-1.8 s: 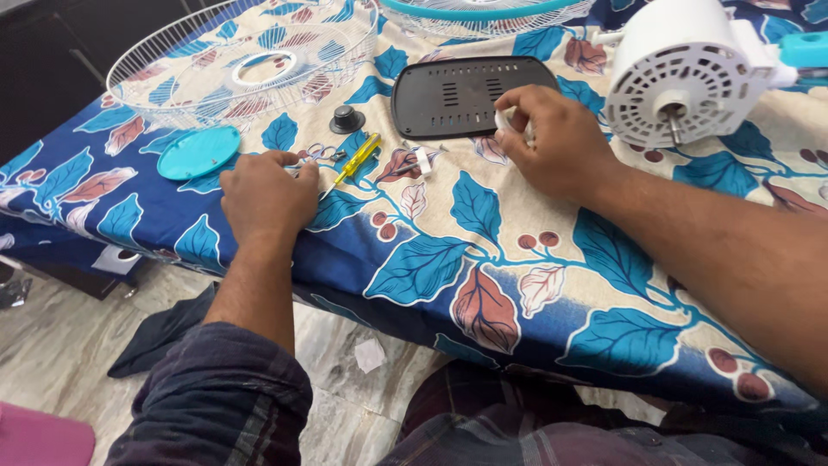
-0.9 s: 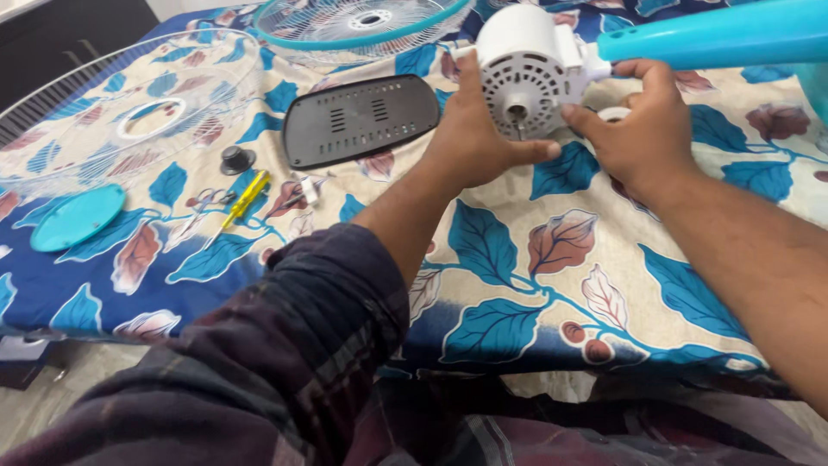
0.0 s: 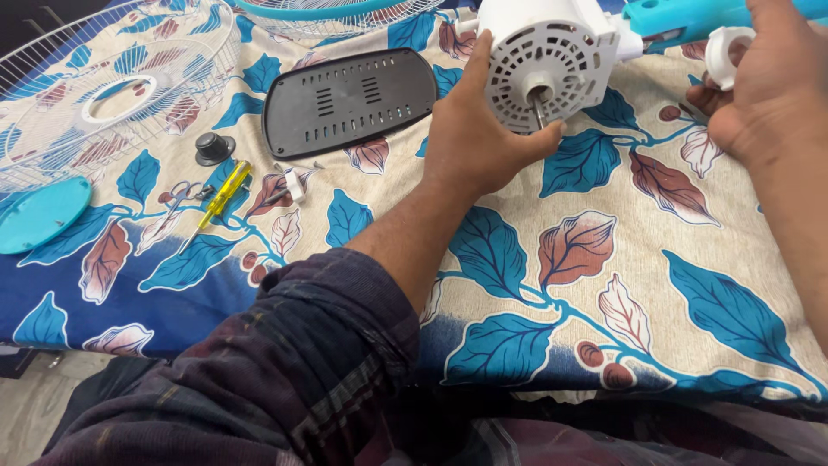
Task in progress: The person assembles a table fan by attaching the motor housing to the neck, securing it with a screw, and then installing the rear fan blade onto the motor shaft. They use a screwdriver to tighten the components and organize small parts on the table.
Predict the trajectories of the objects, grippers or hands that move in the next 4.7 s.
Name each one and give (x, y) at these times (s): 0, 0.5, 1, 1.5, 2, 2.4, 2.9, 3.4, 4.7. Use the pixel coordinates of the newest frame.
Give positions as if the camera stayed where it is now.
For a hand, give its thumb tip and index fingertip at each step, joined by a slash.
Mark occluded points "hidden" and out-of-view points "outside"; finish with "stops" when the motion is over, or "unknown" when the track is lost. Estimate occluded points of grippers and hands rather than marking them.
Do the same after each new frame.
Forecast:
white fan motor housing with teal stand: (549, 58) (543, 47) (534, 45) stops
white plastic ring nut: (728, 57) (664, 71) (554, 108) (271, 165) (234, 210) stops
left hand: (557, 133)/(484, 32) (571, 135)/(478, 20) (528, 113)/(525, 102) (255, 186)/(246, 168) (151, 194)/(148, 184) (187, 189)/(176, 173) (185, 189)/(175, 187) (198, 193)/(178, 197) (518, 205)/(502, 193)
right hand: outside/(731, 21) (697, 63)/(707, 38) (517, 121)/(548, 102) (328, 215)/(315, 153) (243, 150)/(245, 140) (237, 147)/(213, 153) (224, 149)/(224, 142) (258, 141)/(266, 131) (544, 210)/(538, 195)

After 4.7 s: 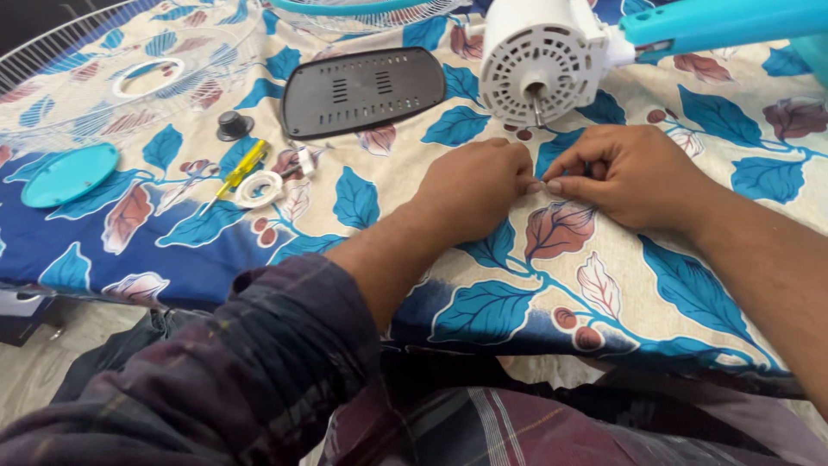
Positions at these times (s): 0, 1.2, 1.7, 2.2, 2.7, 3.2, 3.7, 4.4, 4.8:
yellow screwdriver: (239, 172) (239, 172) (239, 172) (232, 187) (238, 210) (223, 167) (350, 135) (621, 126) (619, 139)
left hand: (530, 188)/(516, 177) (302, 128)/(302, 120) (211, 169)/(208, 165) (184, 147)/(179, 151) (179, 154)/(175, 144) (180, 154)/(178, 147) (201, 152)/(189, 146) (557, 179)/(548, 152) (572, 180)/(573, 155)
right hand: (555, 192)/(550, 180) (504, 220)/(512, 207) (288, 227)/(290, 201) (228, 198)/(210, 182) (249, 207)/(230, 192) (209, 179)/(185, 169) (350, 156)/(339, 144) (616, 154)/(599, 134) (623, 160)/(592, 137)

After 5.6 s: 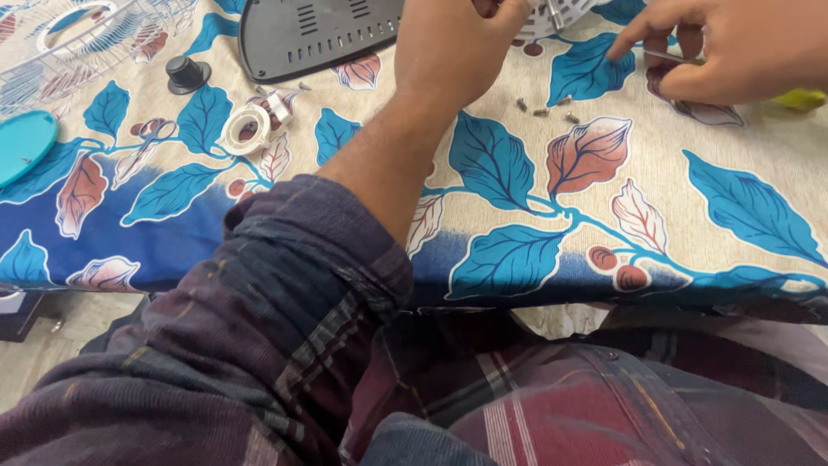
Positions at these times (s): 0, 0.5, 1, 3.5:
white fan motor housing with teal stand: (556, 13) (556, 13) (556, 13) outside
small metal screw: (564, 101) (556, 97) (608, 23) hidden
left hand: outside/(497, 13) outside/(519, 14) (558, 52)/(527, 20) outside
right hand: (666, 87)/(619, 59) (575, 109)/(560, 95) (625, 33)/(635, 20) outside

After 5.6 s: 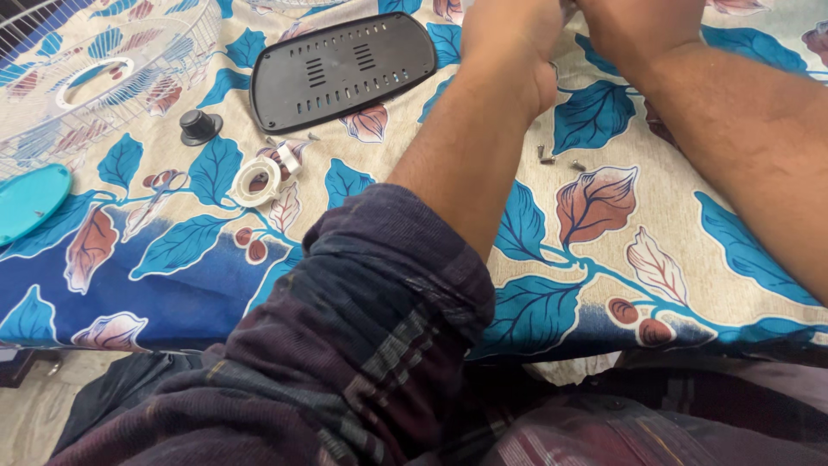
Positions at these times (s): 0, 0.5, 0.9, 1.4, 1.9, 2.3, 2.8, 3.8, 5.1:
white fan motor housing with teal stand: hidden hidden (568, 2) outside outside outside outside outside outside
left hand: outside outside outside outside outside outside outside outside outside/(556, 17)

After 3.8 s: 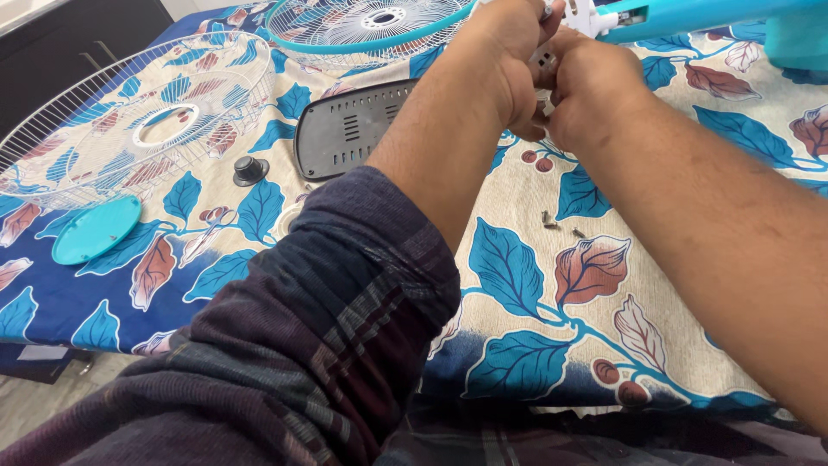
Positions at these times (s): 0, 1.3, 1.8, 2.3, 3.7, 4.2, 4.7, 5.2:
white fan motor housing with teal stand: (556, 39) (524, 43) (521, 69) (523, 68) (515, 75) (516, 77) (513, 72) (514, 70)
yellow screwdriver: (776, 231) (776, 231) (776, 231) (776, 231) (557, 138) (566, 134) (569, 159) (580, 154)
left hand: (544, 17)/(568, 32) (537, 73)/(553, 93) (529, 101)/(549, 118) (527, 101)/(547, 118) (519, 107)/(533, 118) (520, 107)/(535, 120) stops
right hand: (548, 30)/(544, 39) (549, 73)/(593, 63) (546, 92)/(592, 73) (560, 99)/(590, 77) (566, 148)/(575, 150) (573, 148)/(586, 148) (570, 143)/(564, 155) (569, 118)/(565, 130)

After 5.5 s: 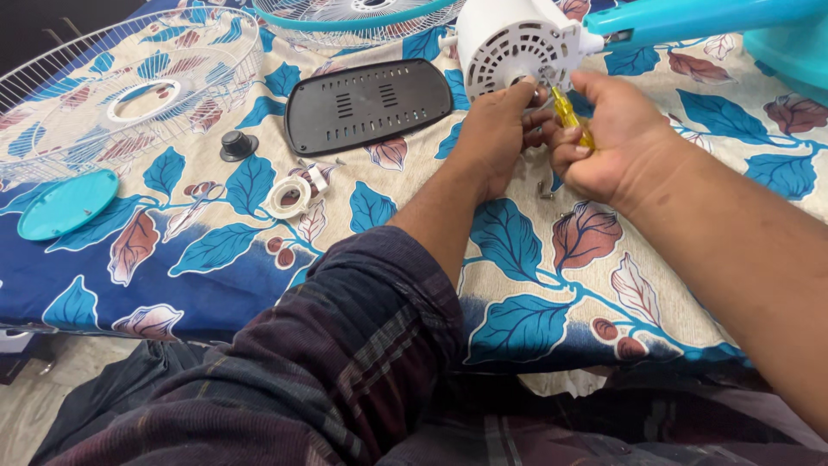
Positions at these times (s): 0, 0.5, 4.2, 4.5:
white fan motor housing with teal stand: (517, 47) (520, 47) (555, 62) (528, 61)
yellow screwdriver: (569, 116) (575, 117) (585, 126) (582, 121)
left hand: (529, 79)/(543, 97) (532, 78)/(547, 98) (527, 32)/(516, 38) (546, 105)/(515, 125)

